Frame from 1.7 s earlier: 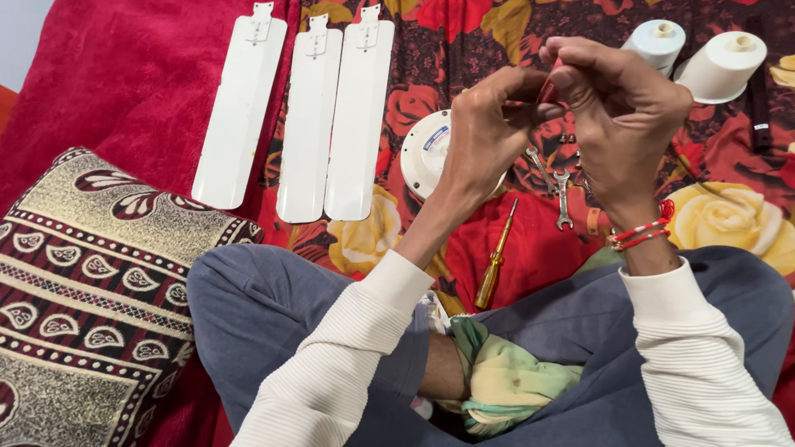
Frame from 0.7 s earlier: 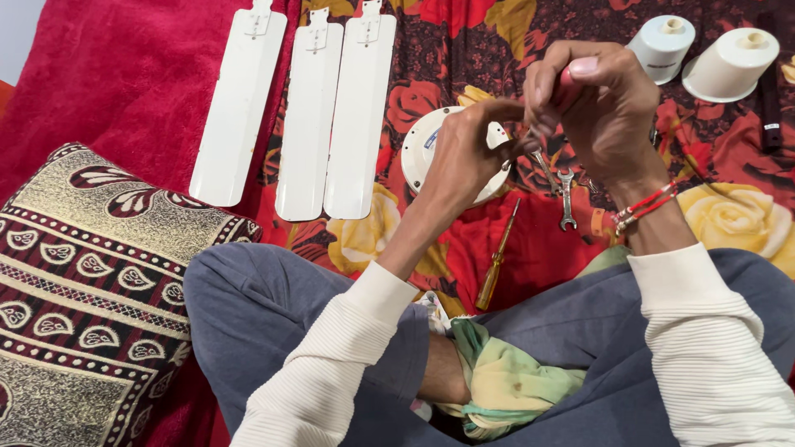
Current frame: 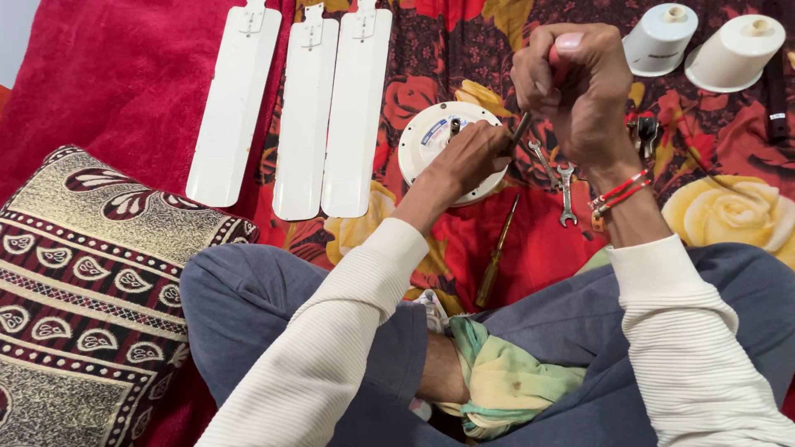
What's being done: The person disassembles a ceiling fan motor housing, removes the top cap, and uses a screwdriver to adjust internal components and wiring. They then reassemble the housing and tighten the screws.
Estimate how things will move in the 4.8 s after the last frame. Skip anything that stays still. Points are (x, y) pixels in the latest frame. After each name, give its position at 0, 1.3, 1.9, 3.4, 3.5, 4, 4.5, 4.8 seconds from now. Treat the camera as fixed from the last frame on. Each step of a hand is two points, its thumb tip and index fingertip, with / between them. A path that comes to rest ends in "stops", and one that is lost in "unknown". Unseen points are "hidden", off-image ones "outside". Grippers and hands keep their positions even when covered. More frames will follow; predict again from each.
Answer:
red-handled screwdriver: (542, 94) (505, 103) (528, 108) (536, 113) (535, 113) (553, 110) (586, 165) (542, 188)
left hand: (508, 160)/(502, 150) (508, 165)/(504, 153) (517, 164)/(506, 148) (510, 150)/(512, 154) (510, 152)/(514, 153) (523, 144)/(527, 144) (508, 240)/(505, 235) (483, 257)/(474, 258)
right hand: (572, 36)/(558, 99) (512, 50)/(502, 102) (569, 43)/(544, 85) (571, 49)/(566, 105) (573, 52)/(563, 105) (616, 38)/(581, 99) (617, 95)/(618, 99) (561, 138)/(555, 147)

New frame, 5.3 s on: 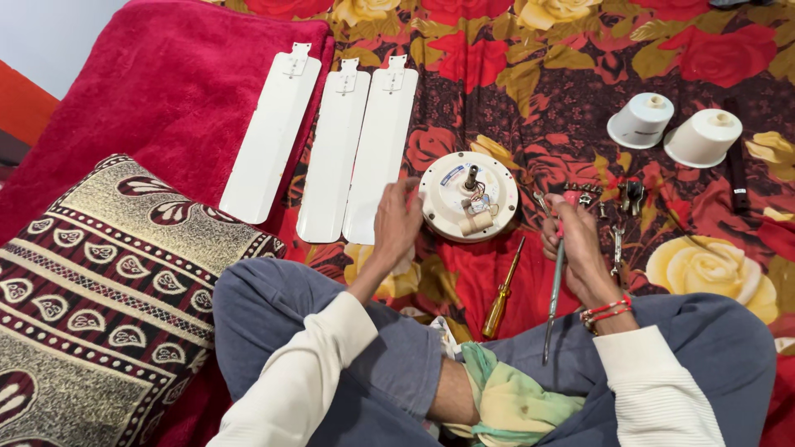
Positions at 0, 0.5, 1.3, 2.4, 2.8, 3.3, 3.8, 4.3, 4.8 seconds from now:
red-handled screwdriver: (560, 258) (559, 253) (603, 176) (514, 190) (511, 189) (510, 188) (510, 186) (507, 184) (509, 170)
left hand: (420, 194)/(415, 182) (425, 196)/(420, 188) (451, 247)/(439, 260) (454, 236)/(453, 234) (453, 236)/(451, 234) (453, 237)/(454, 234) (454, 237)/(453, 234) (455, 237)/(455, 228) (508, 193)/(502, 153)
right hand: (558, 200)/(543, 201) (555, 198)/(549, 206) (629, 135)/(641, 137) (518, 165)/(544, 149) (516, 164)/(540, 148) (515, 160)/(539, 145) (513, 158)/(540, 143) (507, 158)/(530, 139) (500, 159)/(523, 130)

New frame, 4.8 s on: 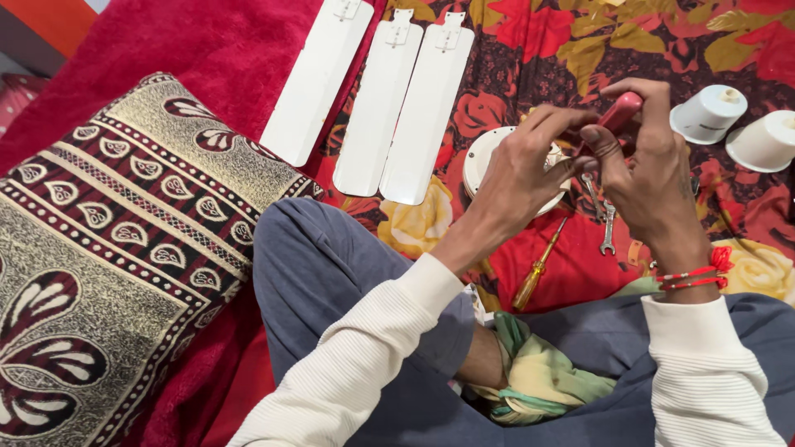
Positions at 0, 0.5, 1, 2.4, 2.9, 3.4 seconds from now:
red-handled screwdriver: (594, 139) (607, 130) (591, 152) (588, 154) (596, 137) (593, 149)
left hand: (588, 163)/(590, 119) (664, 115)/(645, 84) (626, 113)/(643, 91) (654, 121)/(653, 93) (614, 120)/(640, 103) (654, 114)/(643, 83)
right hand: (585, 126)/(618, 95) (602, 137)/(607, 117) (592, 142)/(594, 121) (574, 151)/(574, 151) (570, 146)/(578, 143) (572, 153)/(570, 142)

